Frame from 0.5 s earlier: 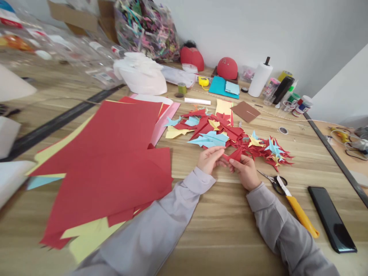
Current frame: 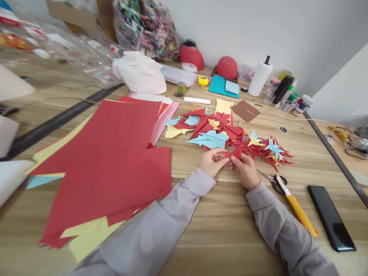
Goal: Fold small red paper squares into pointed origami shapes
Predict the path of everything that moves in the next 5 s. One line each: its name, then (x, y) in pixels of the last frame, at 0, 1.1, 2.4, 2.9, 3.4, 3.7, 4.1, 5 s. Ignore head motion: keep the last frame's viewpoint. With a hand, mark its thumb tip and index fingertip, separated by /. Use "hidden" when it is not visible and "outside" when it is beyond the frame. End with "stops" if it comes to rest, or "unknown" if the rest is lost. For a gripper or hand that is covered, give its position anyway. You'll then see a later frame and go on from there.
left hand: (232, 160)/(229, 152) (223, 152)/(225, 148) (231, 157)/(226, 151) (230, 157)/(229, 147) (228, 156)/(227, 151) (229, 156)/(226, 154) (228, 155)/(224, 146) (230, 158)/(226, 146)
right hand: (232, 157)/(230, 161) (231, 158)/(230, 161) (231, 158)/(230, 159) (236, 155)/(236, 146) (236, 154)/(235, 146) (234, 156)/(233, 149) (232, 157)/(231, 159) (231, 157)/(230, 164)

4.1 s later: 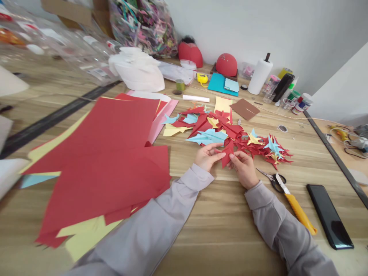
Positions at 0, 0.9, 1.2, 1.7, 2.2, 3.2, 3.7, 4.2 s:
small red folded origami paper: (228, 153) (229, 149) (230, 154) (224, 155) (231, 158) (233, 159) (235, 154) (237, 153)
left hand: (227, 154)/(223, 144) (229, 156)/(225, 145) (226, 154)/(224, 147) (225, 150)/(222, 147) (230, 158)/(225, 154) (228, 160)/(227, 151) stops
right hand: (231, 156)/(230, 158) (230, 156)/(229, 163) (225, 161)/(226, 168) (228, 158)/(228, 166) (233, 153)/(231, 155) (239, 150)/(237, 154) (239, 150)/(241, 158) (241, 149)/(242, 155)

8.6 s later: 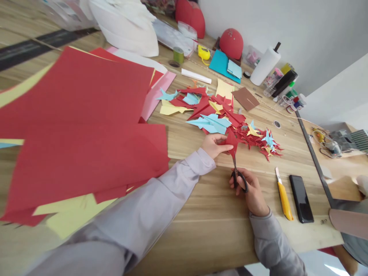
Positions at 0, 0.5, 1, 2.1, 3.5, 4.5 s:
black-handled scissors: (237, 173) (237, 174) hidden (236, 172) (237, 173) (246, 172)

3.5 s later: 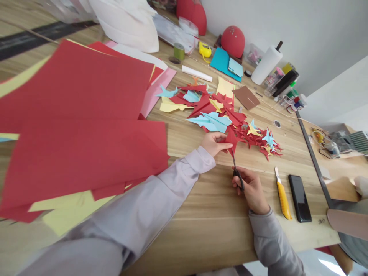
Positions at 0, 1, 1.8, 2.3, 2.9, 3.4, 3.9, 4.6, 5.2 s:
black-handled scissors: (236, 172) (246, 171) (261, 172) stops
left hand: (235, 146)/(231, 140) (234, 142)/(231, 138) (235, 144)/(231, 141) (237, 149)/(228, 149) (233, 147)/(227, 143) (230, 152)/(234, 145) (230, 150)/(230, 150) (230, 145)/(222, 144) (230, 145)/(221, 143)
right hand: (234, 177)/(232, 168) (243, 178)/(245, 168) (241, 153)/(244, 140) (236, 147)/(240, 135) (236, 146)/(237, 139) (233, 146)/(232, 144) (233, 146)/(232, 145) (232, 147)/(230, 145) (231, 148)/(230, 145)

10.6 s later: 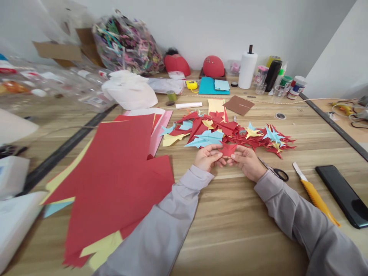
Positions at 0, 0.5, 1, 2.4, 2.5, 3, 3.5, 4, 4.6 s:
left hand: (225, 155)/(222, 148) (229, 157)/(224, 150) (227, 155)/(223, 148) (231, 157)/(228, 155) (231, 157)/(228, 155) (230, 157)/(226, 155) (230, 156)/(226, 155) stops

